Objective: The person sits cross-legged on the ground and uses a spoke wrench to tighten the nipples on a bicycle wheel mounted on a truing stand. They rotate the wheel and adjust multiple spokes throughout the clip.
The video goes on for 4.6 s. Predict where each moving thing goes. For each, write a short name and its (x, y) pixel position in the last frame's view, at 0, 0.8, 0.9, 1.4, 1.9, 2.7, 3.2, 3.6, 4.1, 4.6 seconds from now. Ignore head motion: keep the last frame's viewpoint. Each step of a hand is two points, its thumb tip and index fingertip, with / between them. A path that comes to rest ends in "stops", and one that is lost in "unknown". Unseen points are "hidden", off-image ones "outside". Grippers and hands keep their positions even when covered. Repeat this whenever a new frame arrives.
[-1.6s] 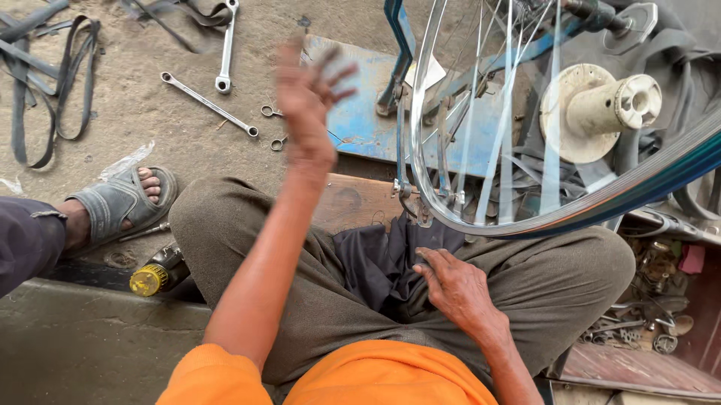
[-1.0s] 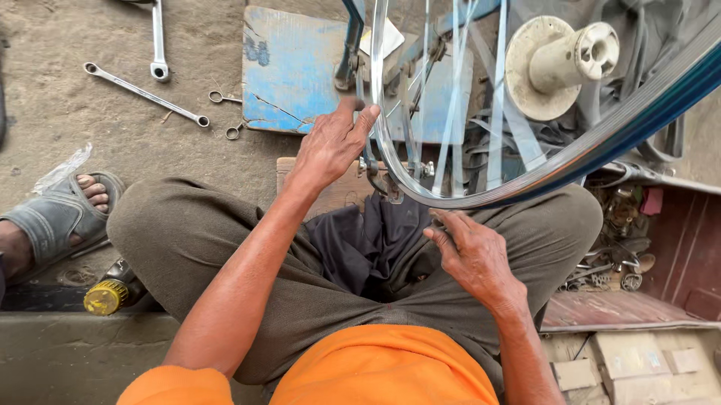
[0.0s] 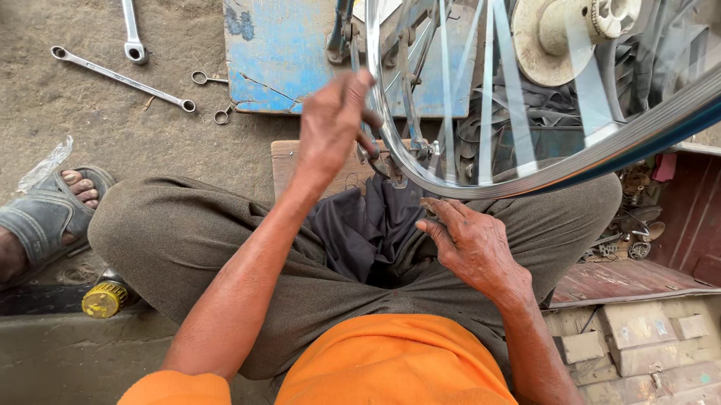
blue-rimmed spoked bicycle wheel: (527, 84) (525, 83) (520, 83) (515, 85) (519, 84) (518, 87) (510, 93) (504, 92) (519, 92) (513, 90)
round metal spoke wrench: hidden hidden hidden hidden hidden (507, 227) (690, 235) (585, 226) (504, 220) (452, 216)
left hand: (354, 74)/(362, 76) (335, 69)/(351, 78) (331, 65)/(342, 69) (328, 66)/(348, 79) (329, 67)/(347, 73) (323, 71)/(330, 78) (357, 102)/(348, 118) (361, 109)/(361, 135) stops
right hand: (421, 227)/(426, 203) (430, 225)/(435, 198) (430, 225)/(435, 200) (436, 222)/(457, 228) (440, 222)/(458, 224) (469, 208)/(477, 184) (622, 173)/(618, 160) (547, 195)/(549, 174) (406, 225)/(407, 209) (424, 201)/(433, 178)

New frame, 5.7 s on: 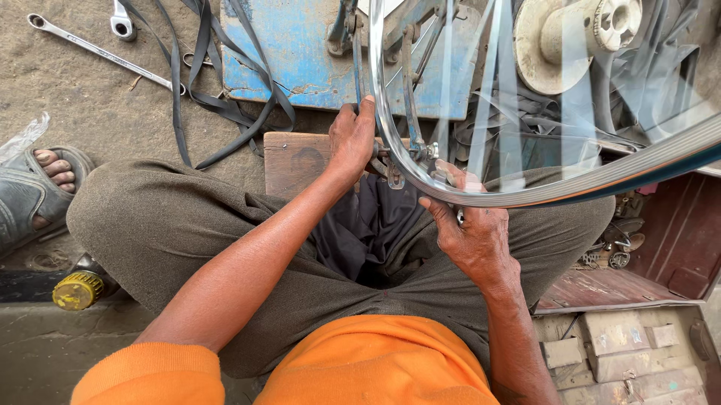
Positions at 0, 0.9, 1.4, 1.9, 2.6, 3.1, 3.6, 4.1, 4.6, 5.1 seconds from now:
round metal spoke wrench: (460, 217) (459, 215) (471, 219) (498, 228) (527, 230) hidden hidden hidden (457, 218) (455, 207)
left hand: (369, 99)/(366, 119) (373, 102)/(368, 116) (373, 103)/(354, 101) (369, 108)/(352, 104) (353, 91)/(335, 93) (378, 94)/(348, 103) (376, 106)/(361, 112) (373, 99)/(362, 111) (371, 99)/(363, 113) (371, 98)/(360, 106)
right hand: (424, 199)/(439, 166) (422, 196)/(437, 163) (434, 197)/(448, 166) (457, 202)/(473, 172) (475, 205)/(509, 165) (499, 189)/(535, 160) (550, 199)/(563, 168) (398, 221)/(400, 203) (425, 198)/(438, 172) (420, 192)/(429, 165)

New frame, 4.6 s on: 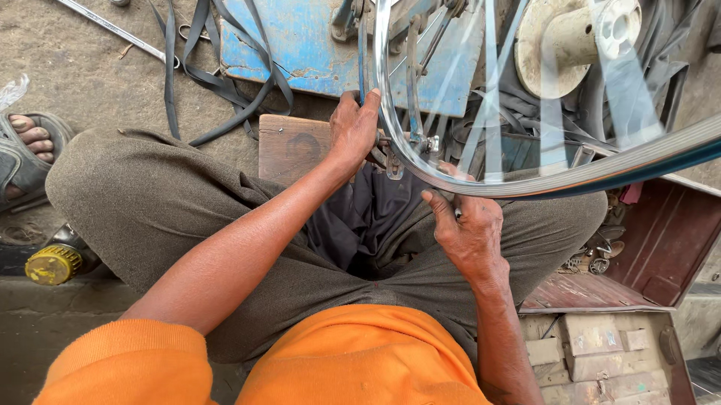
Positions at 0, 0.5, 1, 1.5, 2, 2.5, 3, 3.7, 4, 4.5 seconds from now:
blue-rimmed spoked bicycle wheel: (532, 85) (535, 85) (540, 80) (542, 77) (546, 79) (548, 78) (549, 70) (545, 76) stops
round metal spoke wrench: (457, 213) (457, 201) (491, 218) (540, 241) (498, 224) (468, 212) (446, 203) (435, 106) stops
left hand: (375, 91)/(365, 105) (375, 90)/(362, 98) (375, 91)/(364, 100) (374, 89)/(362, 95) (376, 88)/(362, 92) (375, 77)/(362, 86) (465, 63)/(440, 31) (459, 78)/(447, 47) (440, 42)/(442, 55) (435, 51)/(445, 59)
right hand: (427, 192)/(441, 166) (423, 185)/(433, 159) (424, 178)/(425, 162) (499, 211)/(536, 177) (530, 186)/(532, 170) (451, 188)/(454, 168) (457, 189)/(455, 179) (449, 117)/(454, 97) (448, 114)/(458, 92) (440, 113)/(450, 92)

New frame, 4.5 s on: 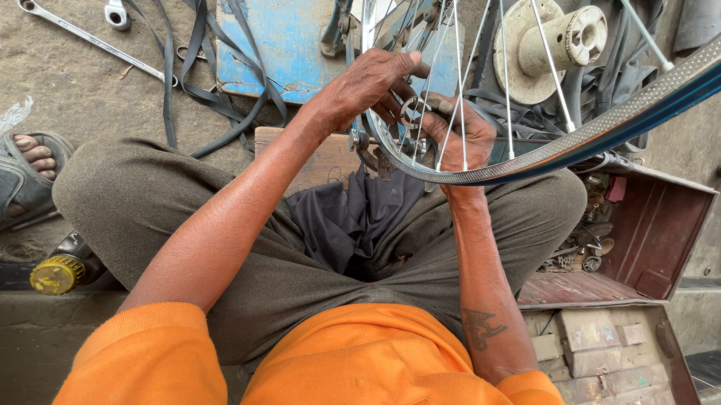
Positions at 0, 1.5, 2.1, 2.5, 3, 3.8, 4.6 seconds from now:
blue-rimmed spoked bicycle wheel: (516, 79) (514, 79) (519, 73) (517, 77) (513, 75) outside outside
round metal spoke wrench: (415, 111) (411, 118) (403, 127) (397, 131) (405, 133) hidden hidden
left hand: (411, 60)/(423, 70) (415, 101)/(402, 115) (420, 109)/(415, 111) (409, 123)/(411, 112) (411, 134)/(406, 125) (423, 119)/(406, 97) (417, 117)/(397, 115)
right hand: (421, 116)/(428, 97) (428, 118)/(429, 103) (411, 129)/(419, 110) (407, 133)/(414, 123) (428, 136)/(429, 121) (429, 139)/(421, 124) (421, 134)/(408, 131)

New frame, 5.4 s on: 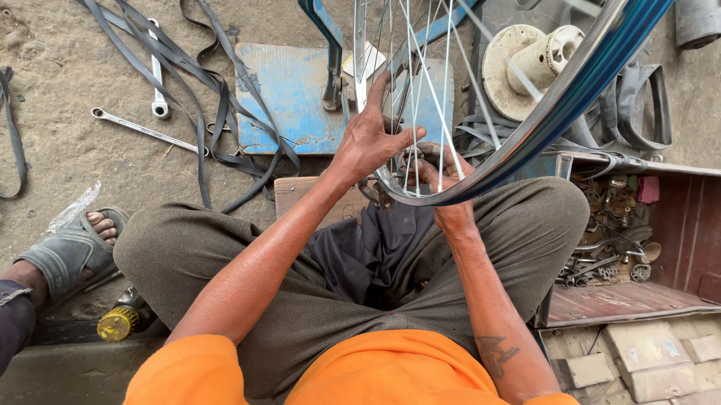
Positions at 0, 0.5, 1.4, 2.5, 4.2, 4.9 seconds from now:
blue-rimmed spoked bicycle wheel: (484, 84) (485, 91) (496, 102) (493, 88) outside (500, 61)
round metal spoke wrench: (408, 161) (401, 170) (422, 173) (401, 173) hidden (413, 175)
left hand: (422, 135)/(382, 76) (427, 137)/(409, 108) (406, 133)/(389, 97) (407, 162)/(394, 161) (419, 168)/(410, 166) (413, 106)/(405, 126)
right hand: (418, 163)/(420, 148) (405, 169)/(407, 158) (432, 171)/(437, 157) (415, 172)/(415, 158) (411, 188)/(405, 180) (411, 172)/(410, 154)

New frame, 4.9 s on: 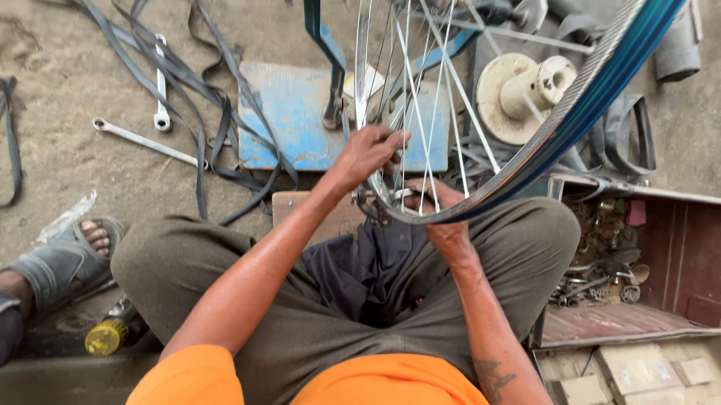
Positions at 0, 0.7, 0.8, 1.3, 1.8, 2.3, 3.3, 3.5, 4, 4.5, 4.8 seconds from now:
blue-rimmed spoked bicycle wheel: (490, 92) (482, 124) (482, 127) (482, 134) (472, 139) (461, 144) (484, 135) (486, 131) (486, 122) (486, 118) (480, 116)
round metal spoke wrench: (407, 195) (423, 206) (422, 207) (423, 203) (426, 201) (424, 199) (420, 196) (424, 195) (408, 173) (387, 179) (387, 178)
left hand: (408, 130)/(400, 148) (397, 139)/(384, 114) (397, 144)/(386, 109) (400, 148)/(386, 112) (434, 156)/(423, 145) (444, 144)/(443, 152) (402, 134)/(385, 100) (401, 136)/(381, 98) (407, 141)/(388, 113) (406, 141)/(382, 142) (397, 166)/(391, 167)
right hand: (405, 192)/(405, 175) (427, 210)/(425, 199) (426, 211)/(425, 199) (425, 211)/(428, 199) (432, 206)/(435, 194) (429, 206)/(437, 194) (425, 206)/(430, 194) (426, 205)/(431, 192) (413, 178)/(417, 166) (393, 179)/(398, 172) (387, 181)/(396, 175)

